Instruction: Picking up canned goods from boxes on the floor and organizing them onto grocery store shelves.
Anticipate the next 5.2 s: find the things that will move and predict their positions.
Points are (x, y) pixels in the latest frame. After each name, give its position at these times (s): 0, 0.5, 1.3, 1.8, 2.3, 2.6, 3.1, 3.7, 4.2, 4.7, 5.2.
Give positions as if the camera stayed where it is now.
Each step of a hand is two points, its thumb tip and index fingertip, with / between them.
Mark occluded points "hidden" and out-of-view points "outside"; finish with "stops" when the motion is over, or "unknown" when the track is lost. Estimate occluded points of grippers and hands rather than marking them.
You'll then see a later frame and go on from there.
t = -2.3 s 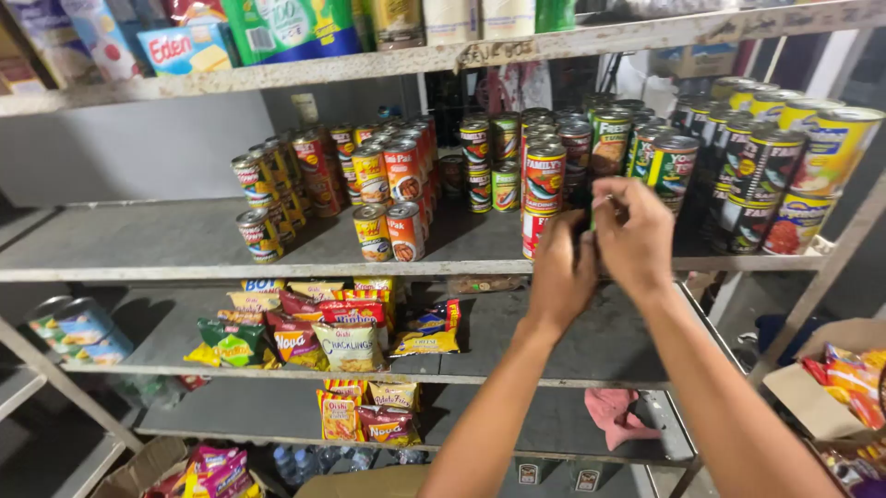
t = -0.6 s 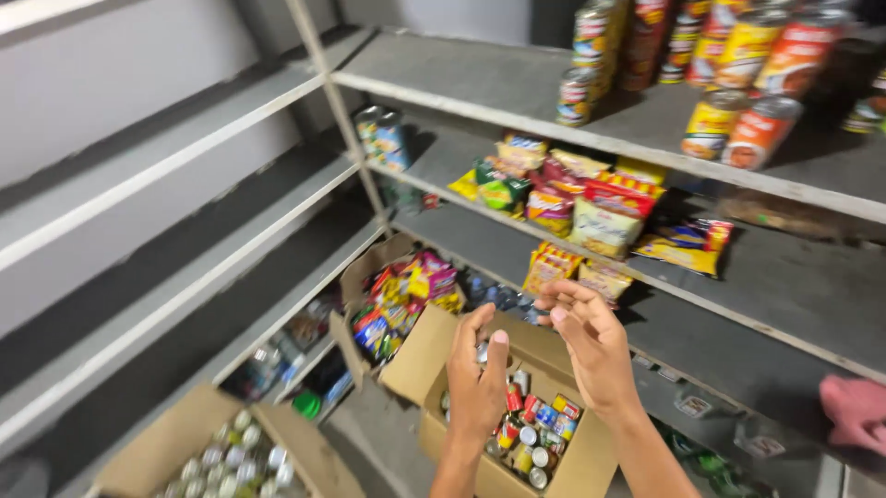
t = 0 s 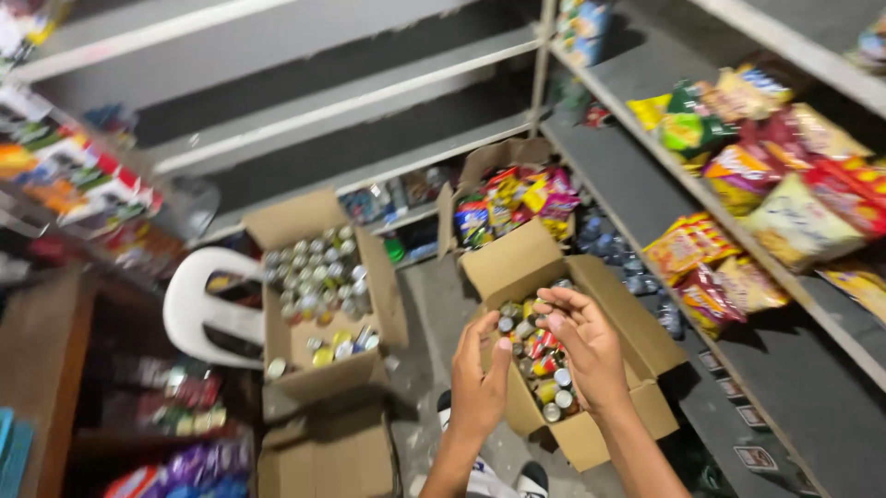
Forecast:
red Young's Town sardine can: hidden hidden (251, 297) (251, 297) (251, 297) (251, 297) (259, 305) (256, 314) (270, 305) (291, 298) (318, 289)
green Young's Town sardine can with silver lid: hidden hidden (339, 292) (339, 292) (339, 292) (339, 292) (332, 301) (334, 302) (330, 304) (336, 301) (364, 290)
left hand: (505, 339)/(496, 314) (400, 363)/(388, 343) (302, 358)/(293, 345) (289, 346)/(280, 337) (272, 326)/(266, 322) (266, 304)/(262, 305) (271, 311)/(257, 301) (267, 316)/(253, 313) (279, 306)/(269, 302) (294, 300)/(280, 289) (314, 289)/(312, 273)
right hand: (554, 318)/(554, 290) (434, 340)/(429, 317) (334, 333)/(332, 317) (312, 324)/(312, 309) (310, 308)/(312, 297) (316, 302)/(317, 290) (325, 307)/(321, 291) (327, 305)/(324, 294) (325, 297)/(331, 280) (322, 287)/(326, 275) (342, 288)/(351, 266)

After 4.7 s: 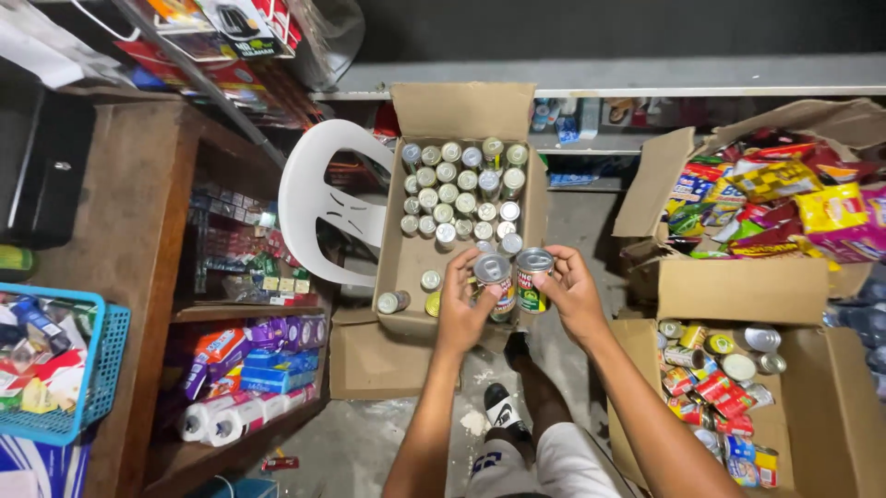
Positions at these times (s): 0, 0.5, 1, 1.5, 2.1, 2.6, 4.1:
red Young's Town sardine can: (494, 282) (581, 351) (772, 431) outside outside outside hidden
green Young's Town sardine can with silver lid: (533, 281) (621, 343) (825, 434) outside outside hidden hidden
left hand: (498, 288)/(477, 250) (577, 353)/(571, 301) (765, 428)/(769, 354) outside outside outside unknown
right hand: (538, 277)/(544, 251) (615, 361)/(632, 309) (840, 454)/(833, 388) outside outside unknown

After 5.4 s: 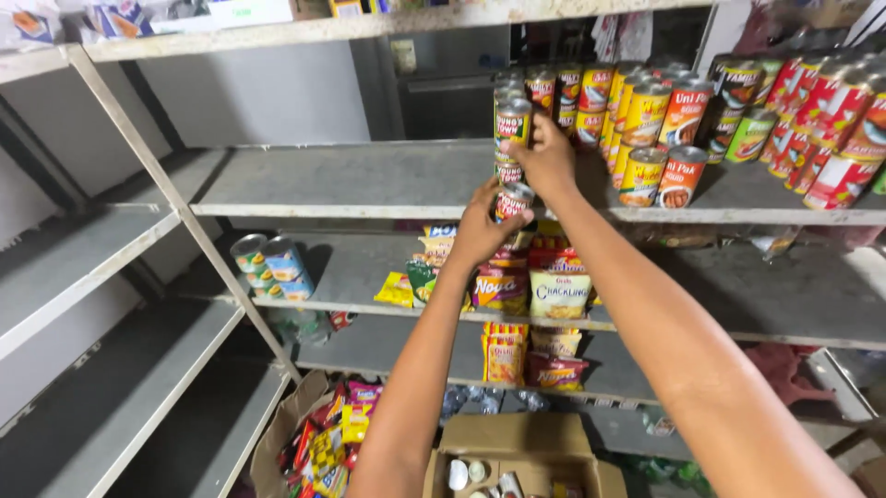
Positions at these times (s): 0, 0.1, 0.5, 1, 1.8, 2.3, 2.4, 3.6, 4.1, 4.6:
red Young's Town sardine can: (514, 208) (512, 206) (509, 213) (505, 219) (506, 216) (588, 216) (604, 218) (878, 224) outside (844, 195)
green Young's Town sardine can with silver lid: (512, 129) (512, 126) (502, 157) stops
left hand: (530, 218)/(513, 187) (529, 219)/(513, 187) (527, 225)/(508, 194) (523, 229)/(503, 201) (522, 222)/(503, 199) (613, 229)/(583, 198) (626, 228)/(598, 196) (865, 254)/(823, 225) (884, 252)/(870, 228) (861, 250)/(857, 217)
right hand: (503, 146)/(517, 119) (503, 145)/(516, 125) (501, 162)/(513, 143) (499, 164)/(503, 151) (543, 222)/(544, 192) (595, 255)/(611, 199) (609, 253)/(627, 200) (864, 252)/outside outside (845, 213)/(868, 204)

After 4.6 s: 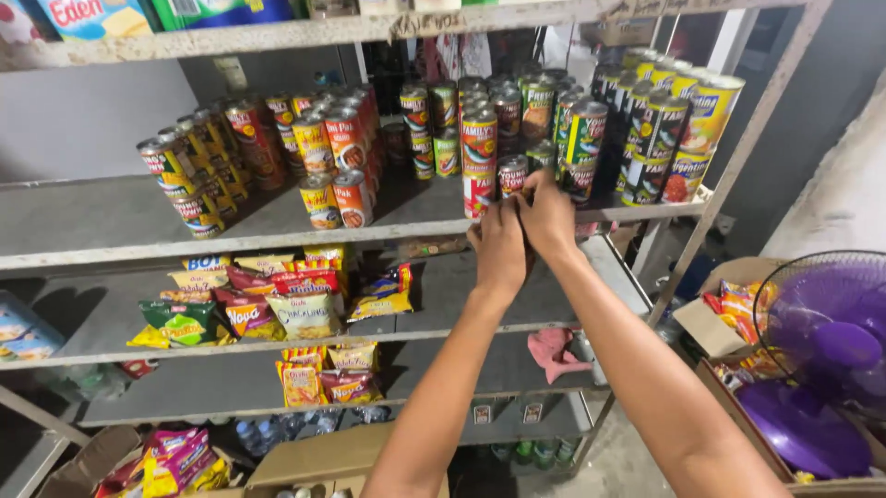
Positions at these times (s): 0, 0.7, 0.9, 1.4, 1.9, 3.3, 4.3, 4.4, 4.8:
left hand: (518, 226)/(512, 198) (524, 229)/(516, 196) (526, 229)/(516, 197) (526, 227)/(513, 199) (523, 226)/(514, 200) (523, 236)/(485, 198) (507, 228)/(459, 198) stops
right hand: (517, 194)/(531, 185) (527, 203)/(528, 195) (528, 206)/(525, 197) (531, 213)/(524, 199) (532, 216)/(524, 195) stops

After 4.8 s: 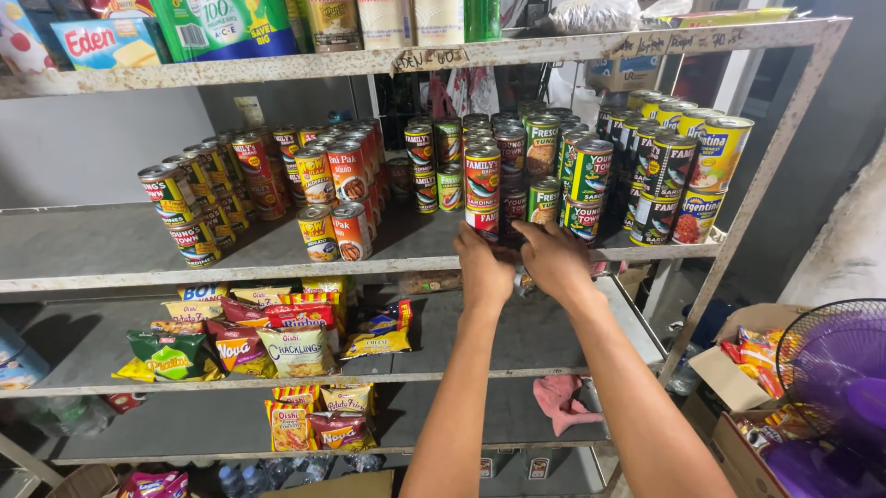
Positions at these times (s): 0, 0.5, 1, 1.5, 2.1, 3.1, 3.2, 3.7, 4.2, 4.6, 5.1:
left hand: (503, 253)/(460, 219) (504, 269)/(466, 233) (437, 395)/(396, 346) outside/(326, 481) outside unknown
right hand: (529, 245)/(518, 221) (530, 263)/(523, 240) (471, 381)/(474, 345) outside/(386, 471) outside outside outside unknown

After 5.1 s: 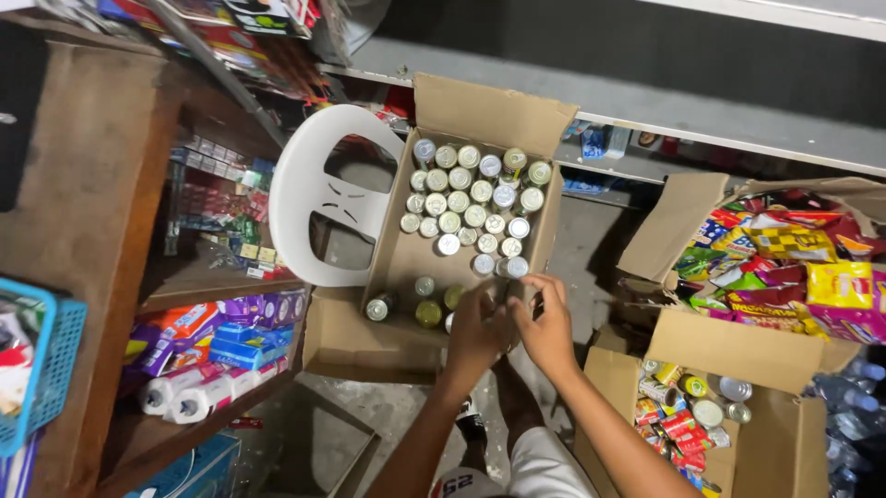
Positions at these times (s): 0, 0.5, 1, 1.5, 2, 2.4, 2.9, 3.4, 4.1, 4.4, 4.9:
green Young's Town sardine can with gold lid: hidden hidden (471, 227) (467, 251) (475, 288) (490, 310) (518, 368) (653, 445) outside outside outside
green Young's Town sardine can with silver lid: (504, 198) (504, 198) (497, 197) (510, 226) (534, 308) (522, 368) (540, 429) outside outside outside outside
left hand: (504, 311)/(492, 283) (488, 245)/(463, 214) (477, 244)/(466, 222) (478, 263)/(458, 239) (463, 276)/(455, 263) (465, 299)/(467, 273) (494, 358)/(517, 333) (656, 486)/(650, 431) outside outside outside
right hand: (513, 301)/(524, 281) (506, 235)/(522, 207) (491, 215)/(496, 194) (503, 240)/(519, 217) (530, 292)/(528, 275) (523, 348)/(513, 323) (536, 412)/(532, 370) (627, 478)/(654, 426) outside outside outside

